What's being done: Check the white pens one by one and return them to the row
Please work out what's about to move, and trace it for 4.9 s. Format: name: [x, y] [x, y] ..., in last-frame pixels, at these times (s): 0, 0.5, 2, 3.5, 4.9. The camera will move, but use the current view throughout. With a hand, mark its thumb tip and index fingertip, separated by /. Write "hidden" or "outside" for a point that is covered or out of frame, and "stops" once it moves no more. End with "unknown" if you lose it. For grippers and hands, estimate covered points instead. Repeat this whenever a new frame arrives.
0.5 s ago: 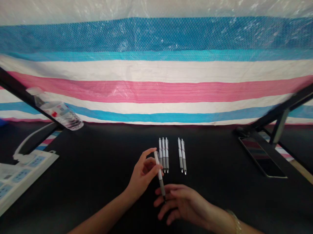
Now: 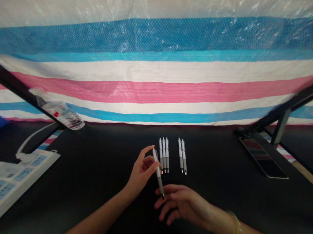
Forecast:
white pen with grey grip: [158, 172] [158, 171] [154, 153] [161, 155] [161, 155]
white pen with grey grip: [180, 155] [180, 155] [180, 154] [192, 161] [164, 185]
left hand: [160, 162]/[154, 147] [159, 160]/[153, 147] [156, 168]/[160, 163] [159, 170]/[164, 158] [158, 172]/[152, 191]
right hand: [170, 199]/[157, 194] [173, 208]/[157, 196] [177, 174]/[176, 176] [197, 164]/[200, 165] [173, 188]/[170, 200]

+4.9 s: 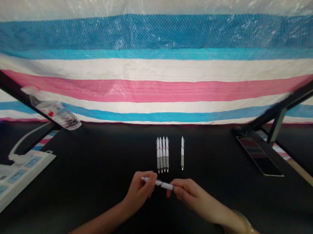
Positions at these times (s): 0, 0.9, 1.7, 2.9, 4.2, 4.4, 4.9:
white pen with grey grip: [162, 185] [161, 183] [160, 184] [163, 178] [158, 182] stops
left hand: [156, 172]/[150, 191] [149, 181]/[148, 194] [146, 180]/[146, 195] [143, 175]/[144, 189] [143, 177]/[143, 192] [144, 178]/[143, 194] [143, 175]/[142, 193]
right hand: [170, 187]/[168, 199] [179, 179]/[183, 196] [182, 181]/[185, 200] [194, 175]/[194, 178] [176, 183]/[173, 190] [177, 186]/[171, 185] [175, 187]/[174, 185]

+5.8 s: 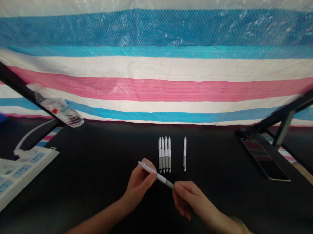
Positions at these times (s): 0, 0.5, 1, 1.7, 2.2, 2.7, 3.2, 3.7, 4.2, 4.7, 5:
white pen with grey grip: [158, 176] [159, 173] [159, 177] [158, 174] [153, 162] [157, 155] stops
white pen with grey grip: [185, 154] [185, 154] [185, 154] [185, 154] [185, 154] [185, 154] [185, 154] [186, 155] [173, 177] [166, 184] [164, 189]
left hand: [155, 172]/[155, 177] [158, 166]/[156, 151] [161, 168]/[156, 152] [160, 164]/[154, 149] [156, 153]/[151, 139] [154, 154]/[153, 142] [154, 159]/[157, 151] [167, 192]/[171, 189] [161, 183]/[167, 194] [151, 179]/[154, 193] [148, 184]/[151, 183]
right hand: [173, 183]/[175, 205] [169, 189]/[163, 201] [170, 208]/[157, 193] [171, 210]/[157, 192] [170, 209]/[158, 196] [180, 184]/[169, 179] [193, 165]/[179, 158] [188, 168]/[181, 165] [194, 177]/[195, 179] [182, 182]/[174, 194] [179, 191]/[173, 188]

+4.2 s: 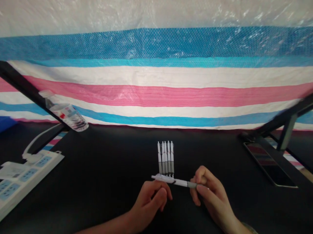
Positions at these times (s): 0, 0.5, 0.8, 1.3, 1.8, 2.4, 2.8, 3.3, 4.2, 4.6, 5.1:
white pen with grey grip: [177, 182] [170, 189] [167, 194] [165, 194] [165, 193] [166, 192] [168, 190] [168, 184] [164, 187] [163, 192] [161, 188]
left hand: [165, 188]/[171, 199] [154, 183]/[157, 199] [151, 188]/[155, 188] [148, 184]/[149, 203] [148, 184]/[150, 203] [147, 184]/[150, 203] [147, 181]/[150, 198] [144, 175]/[146, 195] [146, 177]/[147, 196] stops
right hand: [197, 182]/[198, 184] [185, 186]/[178, 199] [183, 196]/[176, 193] [188, 192]/[191, 206] [189, 189]/[191, 213] [190, 187]/[190, 205] [192, 191]/[194, 191] [208, 184]/[208, 186] [188, 194]/[185, 191] [186, 195]/[184, 205] [186, 196]/[182, 193]

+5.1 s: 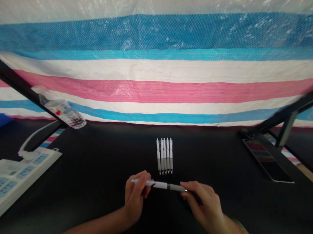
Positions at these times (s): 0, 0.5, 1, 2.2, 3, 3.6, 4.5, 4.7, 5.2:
white pen with grey grip: [159, 185] [159, 183] [160, 186] [158, 177] [153, 167] [151, 159] [148, 158] [149, 159] [151, 162]
left hand: [144, 174]/[145, 195] [143, 172]/[145, 193] [145, 173]/[145, 192] [155, 172]/[156, 181] [155, 157]/[150, 145] [151, 151]/[144, 136] [150, 150]/[145, 138] [150, 150]/[145, 138] [153, 153]/[148, 140]
right hand: [184, 193]/[180, 189] [183, 189]/[182, 192] [182, 195]/[179, 196] [177, 183]/[180, 204] [174, 181]/[172, 192] [180, 177]/[178, 178] [177, 174]/[178, 176] [176, 174]/[177, 175] [173, 176]/[176, 178]

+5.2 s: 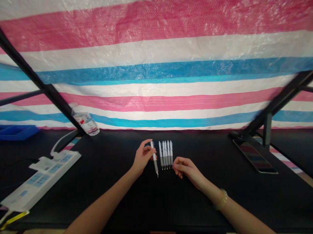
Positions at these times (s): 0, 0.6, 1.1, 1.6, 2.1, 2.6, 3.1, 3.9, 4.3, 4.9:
white pen with grey grip: [155, 159] [155, 158] [159, 156] [158, 156] [161, 155] [165, 155] stops
left hand: [156, 149]/[152, 141] [156, 149]/[152, 140] [159, 154]/[158, 142] [160, 167]/[163, 152] [164, 173]/[165, 156] [167, 174]/[168, 161] [166, 172]/[169, 158] [166, 171]/[169, 157] [165, 172]/[164, 166] [164, 166]/[170, 158]
right hand: [173, 165]/[175, 169] [174, 164]/[177, 169] [175, 164]/[176, 170] [179, 167]/[172, 160] [180, 169]/[171, 156] [182, 169]/[174, 155] [182, 154]/[179, 150] [185, 150]/[183, 153] [182, 161]/[177, 155] [188, 153]/[182, 149]

